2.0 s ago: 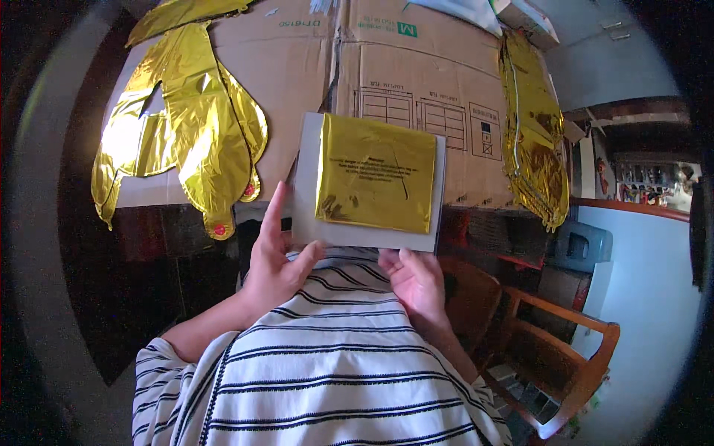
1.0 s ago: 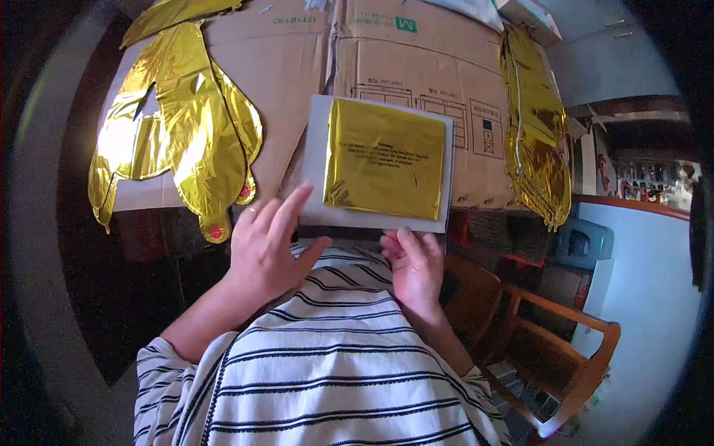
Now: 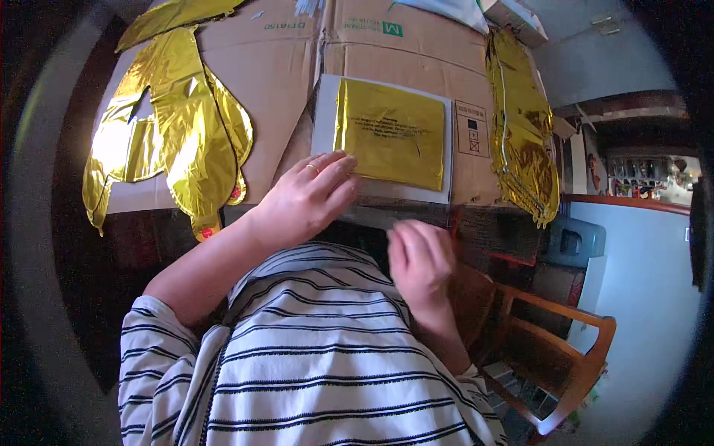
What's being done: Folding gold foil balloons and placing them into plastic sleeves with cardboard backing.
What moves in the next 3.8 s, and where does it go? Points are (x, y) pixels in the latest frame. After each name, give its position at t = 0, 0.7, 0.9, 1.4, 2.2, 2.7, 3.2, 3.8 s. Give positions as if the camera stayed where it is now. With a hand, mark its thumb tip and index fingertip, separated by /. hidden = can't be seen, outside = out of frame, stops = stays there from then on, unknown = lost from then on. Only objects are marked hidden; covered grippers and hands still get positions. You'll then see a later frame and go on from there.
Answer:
folded gold balloon in plastic sleeve with backing card: (387, 137) (388, 129) (386, 127) (382, 129) (382, 127) (381, 126) (375, 127) (381, 128)
right hand: (389, 233)/(400, 225) (349, 204)/(372, 158) (351, 207)/(368, 161) (341, 217)/(362, 175) (431, 187)/(443, 164) (431, 188)/(440, 169) outside outside/(353, 7)

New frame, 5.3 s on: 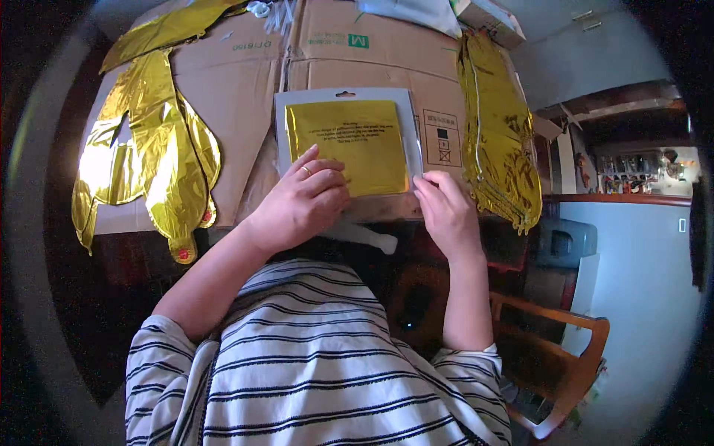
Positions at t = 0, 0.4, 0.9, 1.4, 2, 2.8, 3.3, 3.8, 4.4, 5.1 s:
folded gold balloon in plastic sleeve with backing card: (347, 142) (350, 148) (351, 144) (352, 145) (347, 148) (346, 152) (345, 167) (350, 162) (348, 159) (360, 235)
thin adhesive liner strip: hidden hidden hidden (415, 216) (391, 261) hidden hidden hidden hidden hidden
left hand: (338, 208)/(346, 196) (329, 214)/(342, 199) (371, 208)/(392, 197) (382, 210)/(408, 202) (388, 212)/(411, 198) (239, 319)/(235, 277) (279, 230)/(276, 225) (269, 206)/(258, 208) (319, 243)/(316, 238) (294, 286)/(283, 285)
right hand: (421, 193)/(420, 179) (427, 221)/(438, 211) (420, 217)/(427, 208) (422, 220)/(428, 216) (402, 276)/(413, 269) (398, 227)/(396, 201) (404, 224)/(409, 217) (403, 214)/(426, 195) (358, 239)/(376, 177) (425, 227)/(420, 216)

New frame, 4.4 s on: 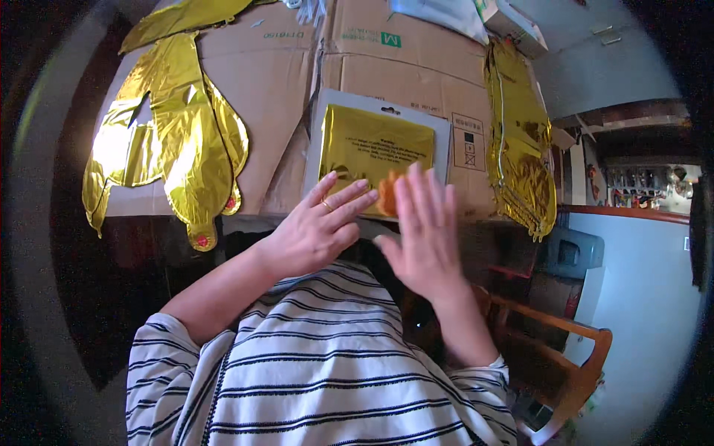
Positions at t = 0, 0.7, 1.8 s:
folded gold balloon in plastic sleeve with backing card: (378, 156) (385, 233) (400, 149)
left hand: (344, 237)/(341, 233) (316, 280)/(306, 278) (339, 89)/(310, 99)
right hand: (382, 236)/(406, 176) (448, 228)/(443, 217) (501, 121)/(490, 113)

